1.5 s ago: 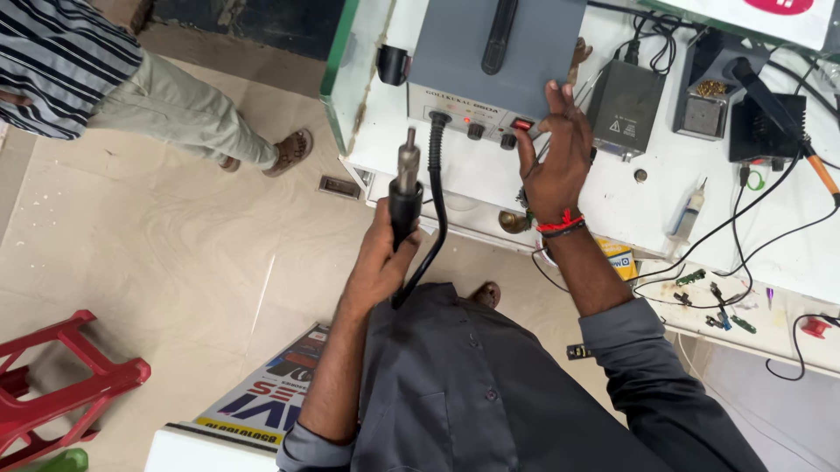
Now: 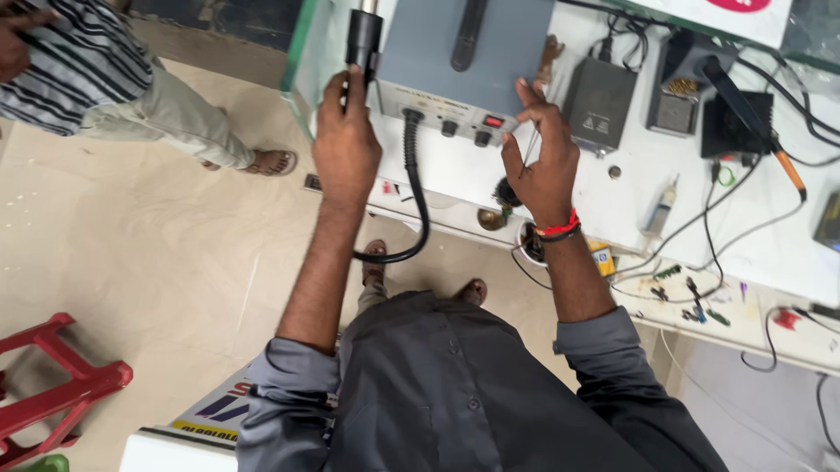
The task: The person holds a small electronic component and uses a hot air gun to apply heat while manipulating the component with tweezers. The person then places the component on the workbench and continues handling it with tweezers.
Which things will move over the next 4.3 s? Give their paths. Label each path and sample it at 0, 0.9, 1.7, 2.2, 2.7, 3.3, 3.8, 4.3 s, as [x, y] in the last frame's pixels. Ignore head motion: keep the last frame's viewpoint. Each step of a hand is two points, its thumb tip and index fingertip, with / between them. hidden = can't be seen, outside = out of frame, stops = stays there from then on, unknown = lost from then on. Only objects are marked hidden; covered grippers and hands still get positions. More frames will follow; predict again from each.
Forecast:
black hot air gun handpiece: [360, 63] [390, 54] stops
black tweezers: [530, 144] [563, 284] [532, 307] [543, 297] [548, 271] [542, 242] [542, 247] [537, 237]
left hand: [361, 110]/[354, 65] [480, 246]/[483, 241] [423, 311]/[424, 294] [441, 274]/[443, 268] [448, 219]/[455, 213] [468, 207]/[483, 173] [489, 197]/[507, 167] [508, 197]/[519, 170]
right hand: [511, 132]/[525, 124] [557, 273]/[551, 259] [525, 286]/[510, 274] [531, 284]/[532, 288] [548, 270]/[544, 267] [543, 241]/[541, 241] [546, 246]/[545, 247] [540, 237]/[537, 236]

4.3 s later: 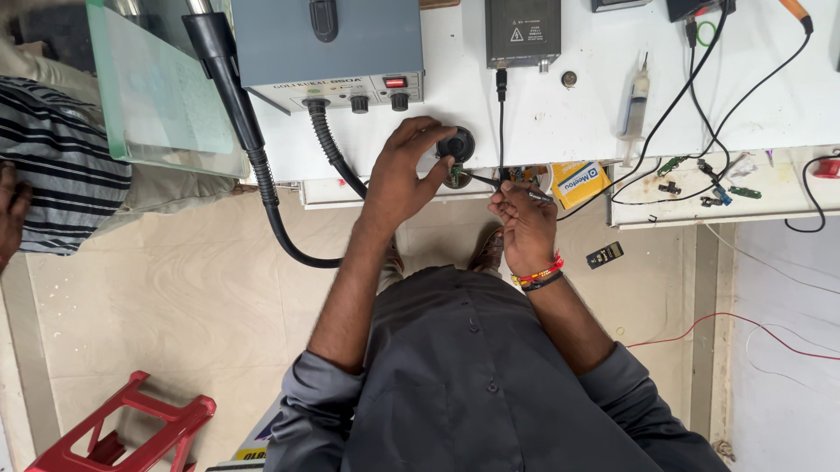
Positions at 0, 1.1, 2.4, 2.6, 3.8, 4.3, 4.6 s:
black tweezers: [507, 187] [623, 268] [750, 375] [742, 407] [804, 357] [722, 270] [698, 235]
small green circuit board: [455, 172] [656, 290] [654, 371] [637, 358] [814, 314] [724, 222] [689, 197]
left hand: [451, 162]/[452, 129] [466, 227]/[470, 220] [504, 275]/[506, 265] [505, 274]/[507, 264] [529, 319]/[524, 309] [528, 283]/[525, 277] [545, 277]/[540, 269]
right hand: [509, 187]/[507, 186] [658, 261]/[646, 268] [757, 386]/[757, 365] [752, 413]/[765, 402] [829, 366]/[795, 381] [718, 260]/[717, 265] [692, 231]/[691, 233]

